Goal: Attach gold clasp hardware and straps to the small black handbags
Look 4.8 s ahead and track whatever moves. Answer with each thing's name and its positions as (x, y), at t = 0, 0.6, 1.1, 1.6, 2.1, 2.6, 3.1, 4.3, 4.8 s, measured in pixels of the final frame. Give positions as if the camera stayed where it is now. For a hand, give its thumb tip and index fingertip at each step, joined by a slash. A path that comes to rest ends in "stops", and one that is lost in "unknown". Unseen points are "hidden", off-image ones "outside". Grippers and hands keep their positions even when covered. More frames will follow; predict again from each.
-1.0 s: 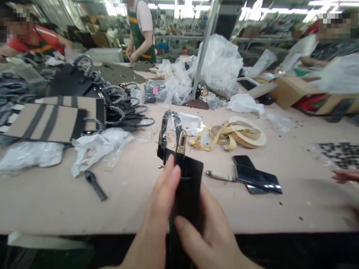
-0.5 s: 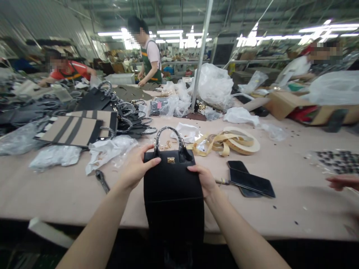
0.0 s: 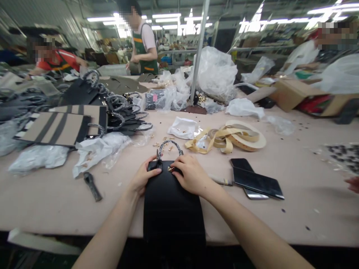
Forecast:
right hand: (174, 172)/(171, 168) (175, 174)/(170, 175) (181, 169)/(174, 164) (182, 171)/(183, 157) (179, 176)/(179, 159) (179, 178)/(178, 157) (179, 177)/(177, 156) (179, 176)/(176, 162) (178, 176)/(175, 161)

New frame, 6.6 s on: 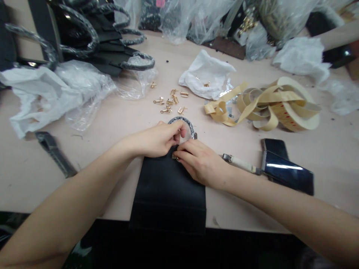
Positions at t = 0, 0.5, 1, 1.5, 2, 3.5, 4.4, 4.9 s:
left hand: (176, 142)/(184, 140) (172, 147)/(186, 142) (172, 146)/(182, 143) (172, 152)/(180, 146) (174, 156)/(182, 148) (178, 141)/(183, 133) (172, 160)/(167, 146) (171, 160)/(167, 146)
right hand: (179, 159)/(172, 157) (181, 159)/(172, 158) (183, 160)/(172, 157) (196, 157)/(203, 138) (187, 159)/(192, 131) (189, 158)/(187, 145) (186, 165)/(182, 156) (195, 165)/(196, 151)

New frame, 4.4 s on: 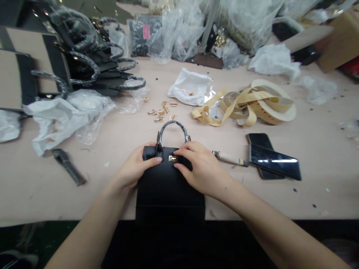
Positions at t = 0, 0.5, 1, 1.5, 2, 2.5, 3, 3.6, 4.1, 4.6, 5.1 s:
tape-wrapped metal hand tool: (230, 158) (230, 158) (230, 158) (230, 158) (229, 153) (186, 176) (184, 178) (186, 177) (190, 175) stops
left hand: (165, 159)/(161, 149) (164, 159)/(161, 149) (161, 158)/(158, 147) (162, 157)/(159, 150) (163, 157)/(159, 148) (161, 162)/(164, 148) (163, 165)/(166, 150) (163, 167)/(166, 151) (164, 169)/(168, 153) stops
right hand: (177, 163)/(174, 156) (185, 162)/(184, 150) (181, 160)/(183, 151) (181, 159)/(185, 149) (222, 157)/(219, 150) (179, 173)/(183, 174) (179, 178)/(182, 175) (181, 178)/(184, 177) (185, 177)/(187, 177) (184, 176)/(187, 175) (184, 174)/(188, 175)

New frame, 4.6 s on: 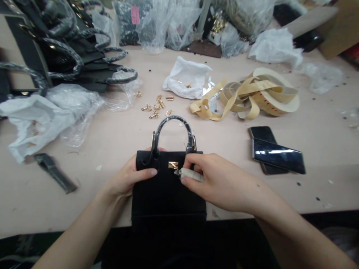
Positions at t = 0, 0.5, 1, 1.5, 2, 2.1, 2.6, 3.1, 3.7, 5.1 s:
small black handbag with gold clasp: (169, 191) (170, 190) (171, 188) (171, 188) (172, 188) (172, 188) (172, 191) (160, 225) outside hidden
tape-wrapped metal hand tool: (191, 175) (191, 174) (192, 172) (191, 172) (198, 173) (213, 166) (229, 173) (211, 254) outside hidden
left hand: (160, 172)/(164, 152) (161, 172)/(164, 152) (161, 171)/(165, 152) (161, 171)/(164, 152) (162, 168)/(163, 150) (162, 169)/(164, 150) (161, 171)/(164, 151) (146, 210)/(151, 170) outside/(152, 241) unknown
right hand: (184, 177)/(188, 177) (184, 175)/(188, 177) (183, 174)/(187, 175) (183, 174)/(186, 175) (189, 174)/(192, 172) (201, 167)/(203, 164) (209, 170)/(216, 173) (185, 220)/(181, 199) (185, 249)/(159, 249) unknown

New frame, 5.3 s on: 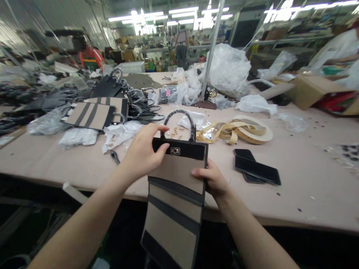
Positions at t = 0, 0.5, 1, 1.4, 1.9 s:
small black handbag with gold clasp: (176, 194) (177, 189) (170, 183) (169, 178) (168, 177)
tape-wrapped metal hand tool: (194, 178) (192, 155) (190, 142) (177, 139) (174, 143)
left hand: (167, 145)/(170, 131) (173, 149)/(176, 149) (168, 150)/(171, 150) stops
right hand: (190, 172)/(187, 159) (190, 163)/(184, 156) (195, 126)/(193, 138) (179, 127)/(177, 138) (176, 133)/(174, 144)

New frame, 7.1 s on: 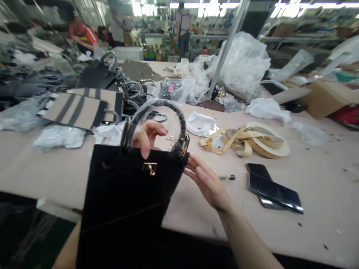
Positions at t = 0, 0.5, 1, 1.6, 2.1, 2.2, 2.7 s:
small black handbag with gold clasp: (132, 196) (166, 203) (173, 202) (172, 201) (172, 202) (173, 202) (174, 199)
left hand: (147, 155)/(145, 152) (147, 178)/(156, 169) (168, 185)/(168, 175) (171, 187)/(172, 176) (171, 188)/(172, 177) (171, 189)/(172, 177) (168, 185)/(169, 173)
right hand: (192, 168)/(182, 156) (181, 187)/(178, 178) (181, 189)/(178, 184) (179, 187)/(174, 188) (181, 188)/(172, 189) (180, 188)/(173, 189) (187, 184)/(190, 174)

